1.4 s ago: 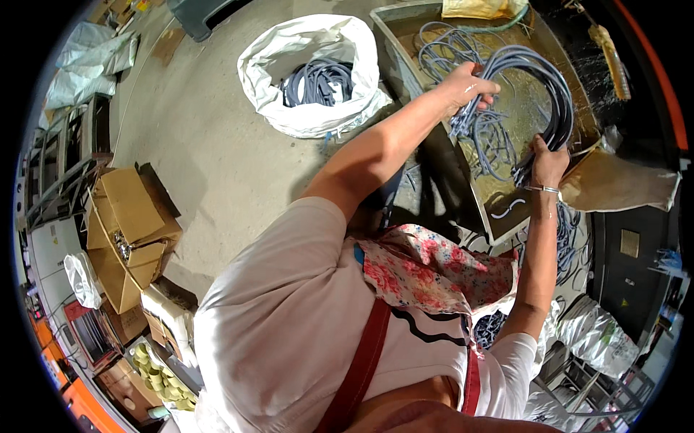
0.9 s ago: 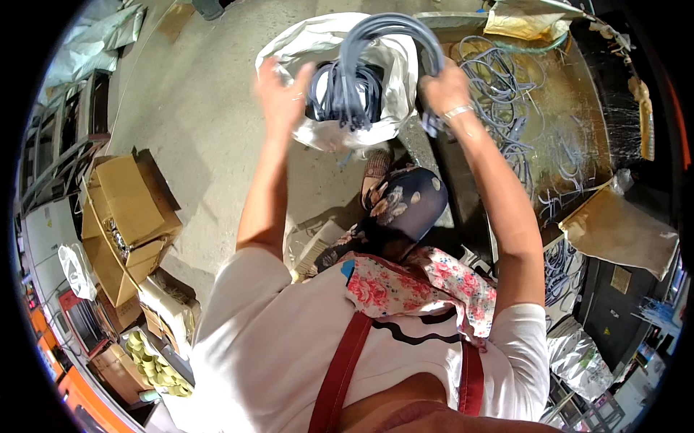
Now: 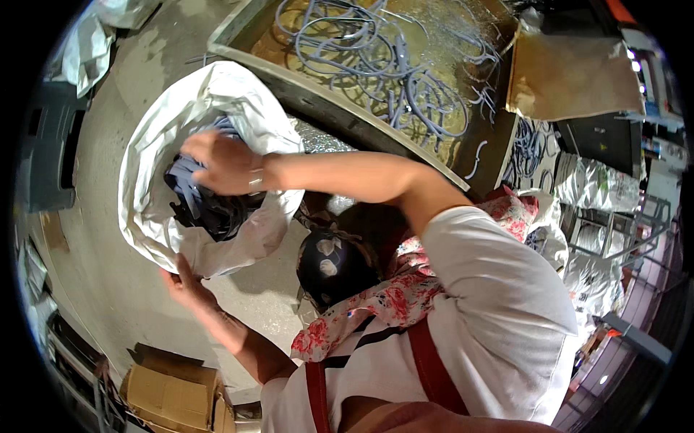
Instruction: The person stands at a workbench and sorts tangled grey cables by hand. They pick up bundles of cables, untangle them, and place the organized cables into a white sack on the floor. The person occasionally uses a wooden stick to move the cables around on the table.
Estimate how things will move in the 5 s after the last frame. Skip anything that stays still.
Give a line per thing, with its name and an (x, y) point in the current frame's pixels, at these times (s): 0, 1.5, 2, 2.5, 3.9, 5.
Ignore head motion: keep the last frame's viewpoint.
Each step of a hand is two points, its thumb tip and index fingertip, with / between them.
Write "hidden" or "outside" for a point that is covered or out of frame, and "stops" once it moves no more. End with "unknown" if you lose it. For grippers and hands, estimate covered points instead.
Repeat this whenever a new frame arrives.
bundle of grey cables: (204, 173) (238, 168) stops
bundle of grey cables: hidden (467, 38) (464, 43) (412, 31) (409, 21) (384, 17)
left hand: (177, 261)/(168, 255) (478, 60)/(468, 68) (475, 63)/(462, 59) (439, 54)/(433, 46) (447, 35)/(438, 41) (414, 24)/(406, 24)
right hand: (206, 172)/(201, 147) (514, 138)/(515, 145) (520, 80)/(520, 66) (458, 109)/(459, 106) (506, 102)/(506, 97) (411, 118)/(415, 113)

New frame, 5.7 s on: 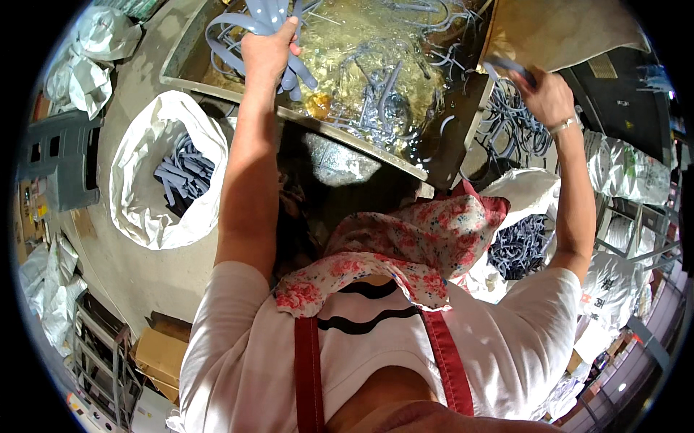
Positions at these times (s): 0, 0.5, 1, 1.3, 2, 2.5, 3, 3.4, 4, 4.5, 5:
bundle of grey cables: (264, 22) (278, 26) (352, 34) (345, 33) (282, 32) (291, 37) (320, 44) (340, 40) (289, 36) (329, 47) (322, 43)
left hand: (295, 21)/(294, 32) (308, 30)/(305, 36) (366, 62)/(366, 42) (358, 60)/(355, 44) (303, 20)/(300, 24) (318, 42)/(317, 44) (326, 34)/(329, 40) (327, 29)/(331, 36) (257, 24)/(264, 25) (307, 21)/(319, 27) (276, 19)/(296, 19)
right hand: (511, 74)/(528, 77) (389, 114)/(401, 113) (426, 71)/(435, 67) (436, 5)/(433, 11) (425, 19)/(425, 23) (377, 53)/(377, 49) (379, 28)/(373, 13) (364, 91)/(347, 60) (446, 99)/(453, 98) (370, 75)/(384, 76) (397, 70)/(399, 67)

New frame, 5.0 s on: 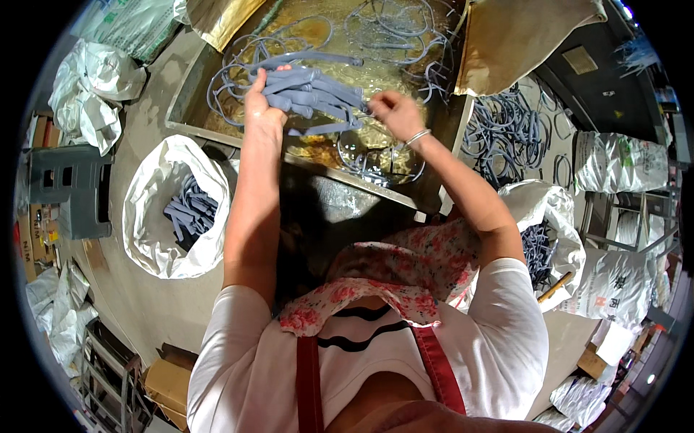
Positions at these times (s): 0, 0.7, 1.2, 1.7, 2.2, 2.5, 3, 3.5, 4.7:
bundle of grey cables: (304, 87) (309, 86) (321, 82) (308, 78) (324, 87) (336, 96) (362, 106) (358, 99) (370, 66)
thin grey cable offcut: hidden hidden hidden (421, 108) (501, 179) hidden hidden hidden hidden
left hand: (261, 67)/(279, 66) (254, 68)/(275, 62) (269, 59)/(288, 59) (266, 53)/(283, 53) (289, 55)/(307, 60) (294, 57)/(316, 67) (315, 61)/(340, 78) (327, 60)/(353, 70) (342, 108)/(338, 75)
right hand: (375, 104)/(377, 101) (402, 88)/(396, 85) (370, 99)/(359, 103) (400, 103)/(407, 114) (502, 182)/(514, 182) (519, 180)/(531, 163) (379, 102)/(367, 106) (356, 105)/(351, 118) (411, 92)/(411, 87)

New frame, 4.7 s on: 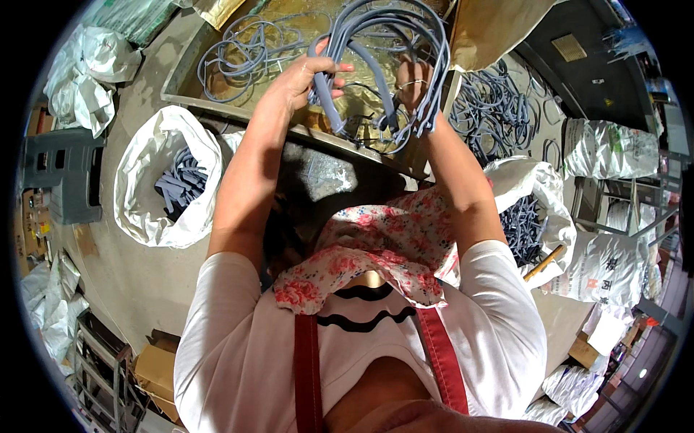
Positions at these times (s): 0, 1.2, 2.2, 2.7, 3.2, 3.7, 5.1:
bundle of grey cables: (363, 32) (328, 74) (319, 75) (341, 65) (324, 39) (308, 45) (175, 181)
left hand: (336, 67)/(332, 42) (325, 52)/(329, 53) (310, 48)/(317, 54) (315, 40)/(327, 45) (298, 40)/(319, 48) (283, 38)/(318, 40) (158, 185)/(157, 190)
right hand: (401, 61)/(401, 58) (473, 81)/(470, 91) (492, 122)/(498, 123) (382, 83)/(370, 98) (383, 47)/(396, 56) (366, 21)/(375, 16) (213, 154)/(230, 136)

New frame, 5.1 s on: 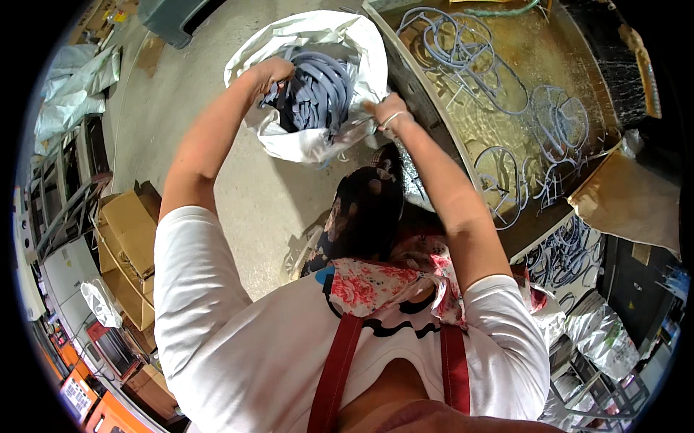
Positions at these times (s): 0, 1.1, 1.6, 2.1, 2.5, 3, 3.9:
bundle of grey cables: (455, 45) (453, 42) (460, 77) (485, 112) (504, 115) (538, 129) (556, 128)
left hand: (289, 73)/(285, 77) (314, 92)/(287, 72) (318, 87)/(285, 70) (472, 109)/(459, 97) (476, 90)/(473, 95) (518, 103)/(518, 113) (556, 130)/(553, 119)
right hand: (369, 98)/(392, 96) (433, 62)/(433, 51) (467, 121)/(465, 120) (480, 161)/(483, 160) (545, 182)/(545, 187) (550, 184)/(530, 178) (587, 165)/(592, 154)

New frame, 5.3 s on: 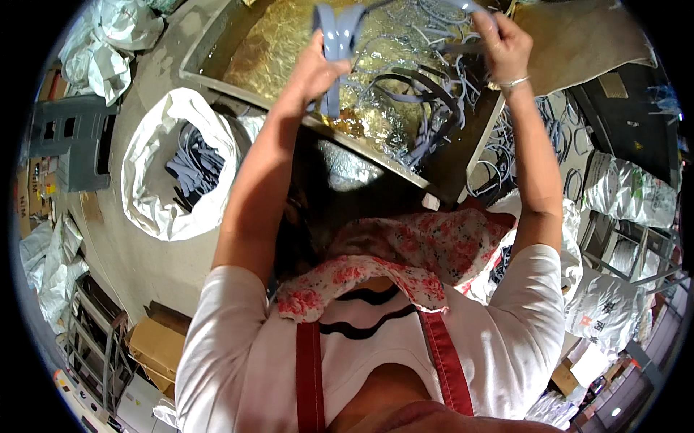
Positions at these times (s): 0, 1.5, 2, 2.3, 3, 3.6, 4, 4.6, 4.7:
bundle of grey cables: (336, 32) (323, 54) (314, 57) (330, 54) (340, 83) (329, 88) (309, 62) (271, 37) (272, 38)
long grey cable strand: hidden (362, 58) (423, 24) (377, 38) (515, 52) hidden hidden hidden hidden
left hand: (347, 60)/(344, 37) (298, 32)/(322, 32) (320, 30)/(329, 33) (376, 67)/(375, 72) (363, 66)/(365, 76) (321, 40)/(334, 39) (311, 26)/(313, 24) (303, 36)/(301, 37) (302, 41)/(302, 42)
right hand: (470, 21)/(473, 26) (351, 80)/(344, 51) (397, 34)/(404, 28) (352, 29)/(372, 21) (541, 89)/(549, 94) (593, 218)/(591, 232) (564, 197)/(569, 199) (358, 66)/(377, 52) (359, 74)/(371, 66)

